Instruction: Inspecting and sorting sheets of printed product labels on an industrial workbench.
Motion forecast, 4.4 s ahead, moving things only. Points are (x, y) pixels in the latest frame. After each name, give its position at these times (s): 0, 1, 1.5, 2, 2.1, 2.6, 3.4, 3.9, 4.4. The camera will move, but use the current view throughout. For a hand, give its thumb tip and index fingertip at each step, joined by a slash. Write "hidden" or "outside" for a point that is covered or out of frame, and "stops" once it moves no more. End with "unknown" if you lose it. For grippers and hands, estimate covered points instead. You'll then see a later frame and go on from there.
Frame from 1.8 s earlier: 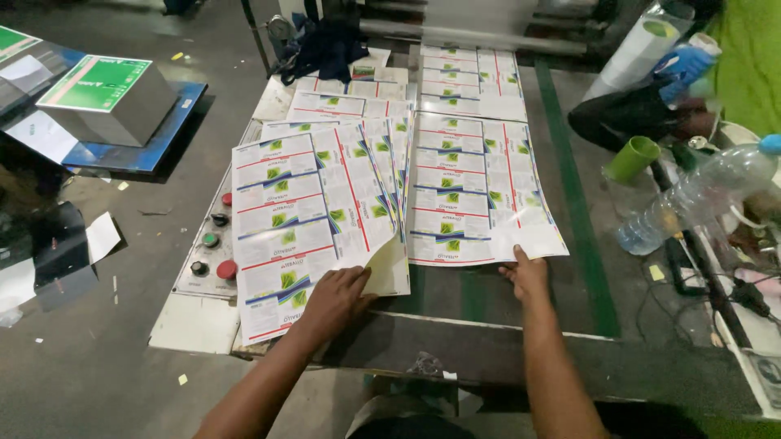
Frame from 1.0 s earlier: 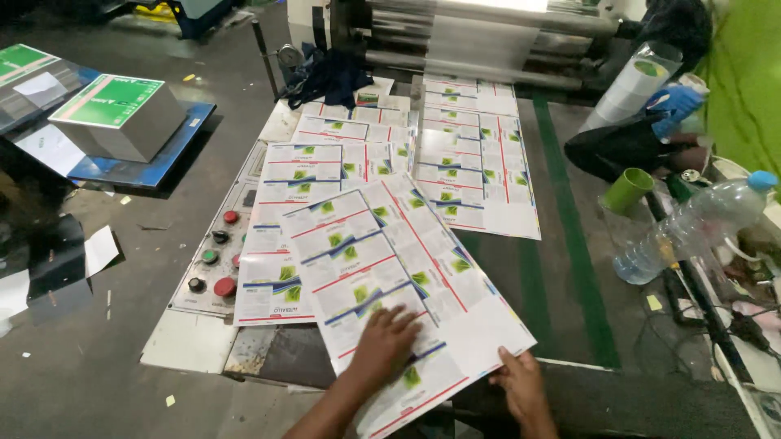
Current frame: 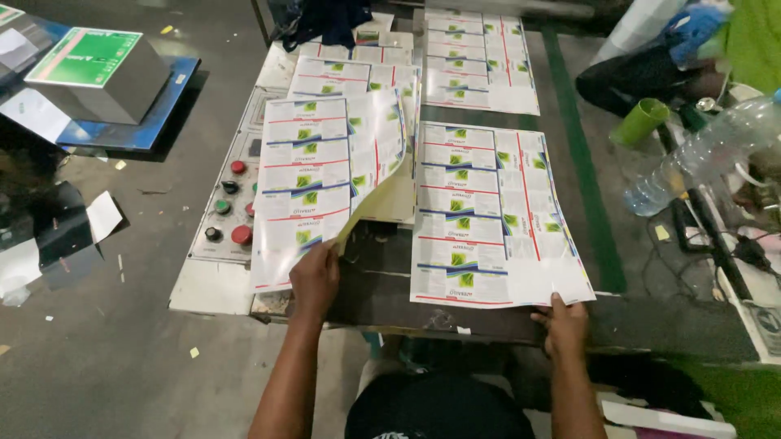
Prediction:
printed label sheet: (491, 217) outside outside outside outside outside outside outside hidden
printed label sheet: (327, 183) (411, 206) (485, 186) (487, 193) (490, 186) (493, 105) outside stops
printed label sheet: hidden (324, 107) (336, 115) (337, 119) (343, 126) (342, 119) (381, 136) (438, 171) (494, 206)
printed label sheet: hidden hidden hidden hidden hidden hidden (285, 54) (285, 54) (326, 82)
left hand: (334, 249)/(334, 243) (417, 272)/(418, 252) (372, 211)/(358, 177) (357, 194)/(358, 195) (355, 197)/(355, 198) (352, 208)/(345, 209) (429, 245)/(426, 230) (356, 233)/(358, 189) (333, 197)/(327, 203)
right hand: (555, 295)/(557, 287) (473, 278)/(468, 274) (530, 270)/(528, 263) (546, 291)/(546, 281) (543, 303)/(543, 293) (524, 233)/(521, 233) (438, 236)/(434, 238) unknown

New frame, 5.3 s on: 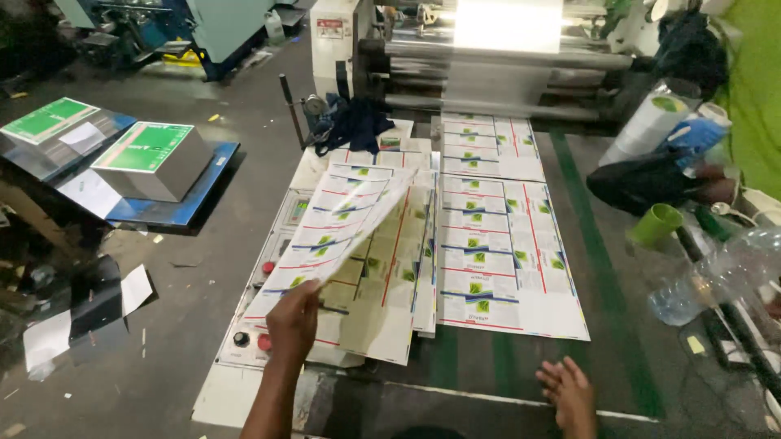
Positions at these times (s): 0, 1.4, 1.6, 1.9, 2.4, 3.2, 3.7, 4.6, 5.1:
printed label sheet: (342, 232) hidden hidden (507, 259) (502, 193) stops
printed label sheet: (384, 287) (344, 263) (349, 269) (347, 244) (342, 247) (481, 307) (482, 291) (491, 205) (491, 205)
printed label sheet: hidden hidden hidden hidden (389, 287) (389, 287) (370, 264) (376, 260) (469, 303)
left hand: (320, 294)/(320, 284) (345, 330)/(345, 327) (345, 327)/(341, 327) (348, 325)/(346, 325) (336, 291)/(335, 287) (393, 369)/(385, 332) (361, 331)/(361, 327) (417, 353)/(426, 336) (387, 336)/(387, 304)

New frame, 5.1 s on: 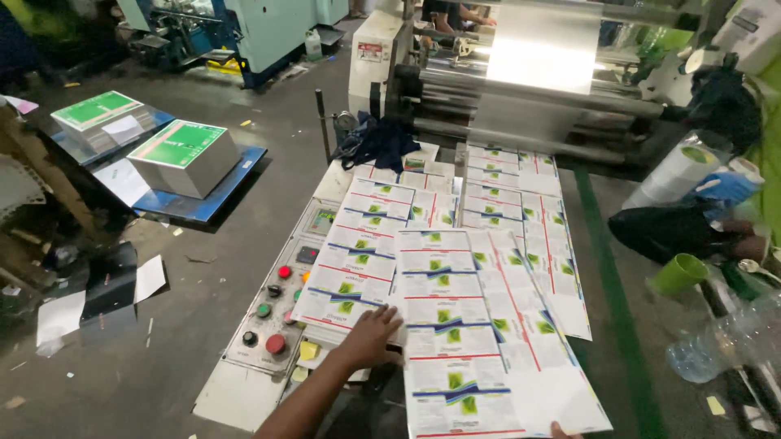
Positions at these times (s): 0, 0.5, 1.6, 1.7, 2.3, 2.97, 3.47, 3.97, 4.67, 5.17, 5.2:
printed label sheet: (489, 328) (550, 365) (545, 299) (519, 177) (519, 177) (519, 177) (519, 177) (519, 177) (519, 177) hidden hidden
printed label sheet: (360, 256) (411, 256) (443, 282) (449, 280) (482, 321) (552, 357) (550, 318) (502, 207) stops
printed label sheet: hidden hidden hidden hidden (341, 250) (381, 251) (393, 261) (395, 279) (490, 334) (504, 351) (505, 352)
left hand: (399, 356)/(401, 323) (380, 317)/(383, 313) (385, 347)/(387, 340) (392, 351)/(394, 344) (423, 365)/(424, 359) (384, 318)/(386, 313) (378, 337)/(378, 333) (388, 360)/(389, 354) (405, 352)/(406, 331) (382, 341)/(378, 321) (381, 340)/(378, 319)

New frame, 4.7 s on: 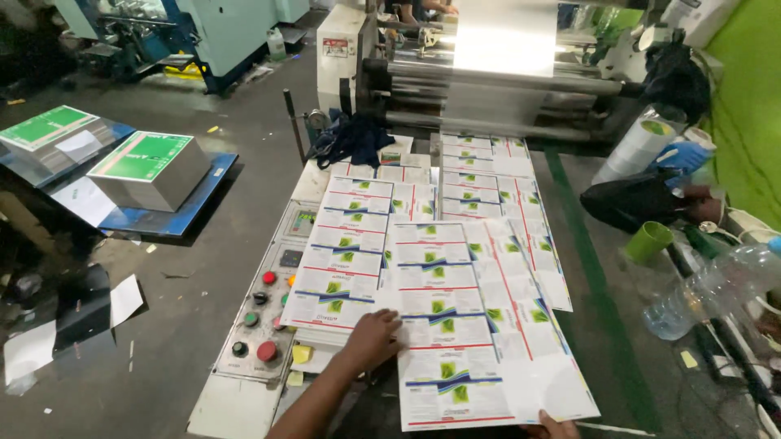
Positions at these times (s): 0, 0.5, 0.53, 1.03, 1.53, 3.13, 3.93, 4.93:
printed label sheet: (482, 320) (496, 335) (497, 336) (514, 354) (511, 285) (487, 188) stops
printed label sheet: (348, 256) (356, 255) (356, 253) (375, 258) (377, 240) (532, 345) (494, 195) (494, 195)
printed label sheet: hidden hidden hidden hidden hidden (376, 236) (381, 243) (519, 322)
printed label sheet: hidden hidden hidden hidden hidden hidden (407, 317) (358, 257)
left hand: (401, 346)/(400, 326) (377, 339)/(371, 319) (376, 338)/(371, 318) (364, 320)/(365, 321) (363, 296)/(362, 295) (352, 301)/(349, 302) (361, 308)/(361, 304) (372, 347)/(370, 338)

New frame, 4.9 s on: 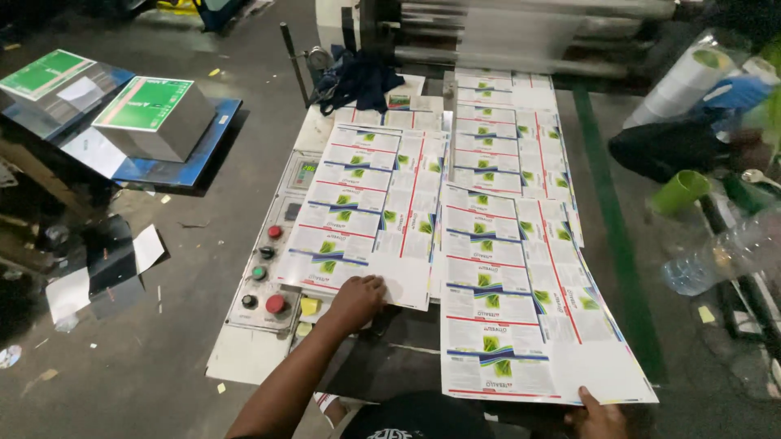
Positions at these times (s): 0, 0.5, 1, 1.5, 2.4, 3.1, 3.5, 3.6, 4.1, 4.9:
printed label sheet: (531, 293) (542, 294) (532, 259) (530, 145) (530, 145) (530, 145) (530, 145) (530, 145) (530, 145) hidden
printed label sheet: (366, 213) (372, 207) (372, 206) (412, 216) (525, 299) (526, 277) (523, 245) stops
printed label sheet: hidden hidden hidden (314, 237) (358, 212) (364, 214) (373, 218) (380, 222) (414, 264) (532, 315)
printed label sheet: hidden hidden hidden hidden hidden hidden hidden hidden (320, 214) (360, 218)
left hand: (379, 302)/(378, 294) (369, 264)/(366, 265) (358, 251)/(354, 251) (444, 313)/(442, 303) (379, 306)/(380, 300) (367, 260)/(366, 259) (381, 276)/(379, 271) (409, 300)/(408, 291) (446, 361)/(447, 341) (370, 290)/(370, 286)
right hand: (581, 389)/(585, 378) (585, 416)/(588, 407) (565, 349)/(563, 346) (497, 350)/(491, 338) (597, 398)/(597, 389) (590, 376)/(591, 367) (575, 369)/(577, 359) (547, 369)/(546, 358) (488, 345)/(481, 339) (611, 385)/(619, 369)

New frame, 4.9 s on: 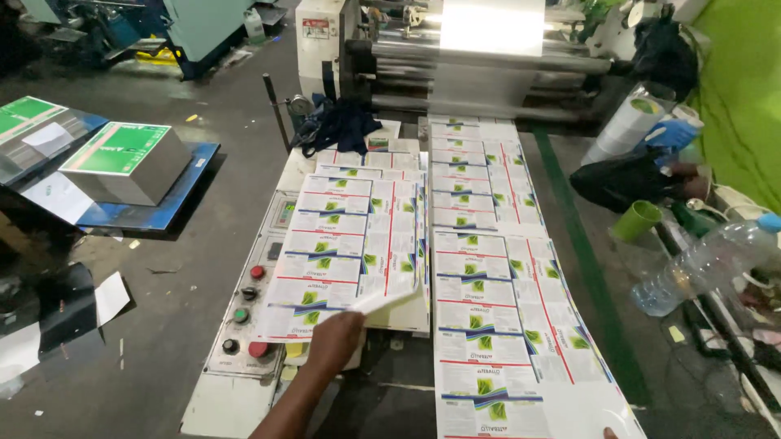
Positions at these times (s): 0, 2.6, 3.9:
printed label sheet: (519, 335) (483, 171) (483, 171)
printed label sheet: (348, 250) (517, 339) (484, 229)
left hand: (360, 322)/(360, 318) (371, 289)/(360, 289) (381, 309)/(379, 305)
right hand: (599, 399)/(605, 382) (595, 423)/(593, 414) (474, 356)/(473, 347)

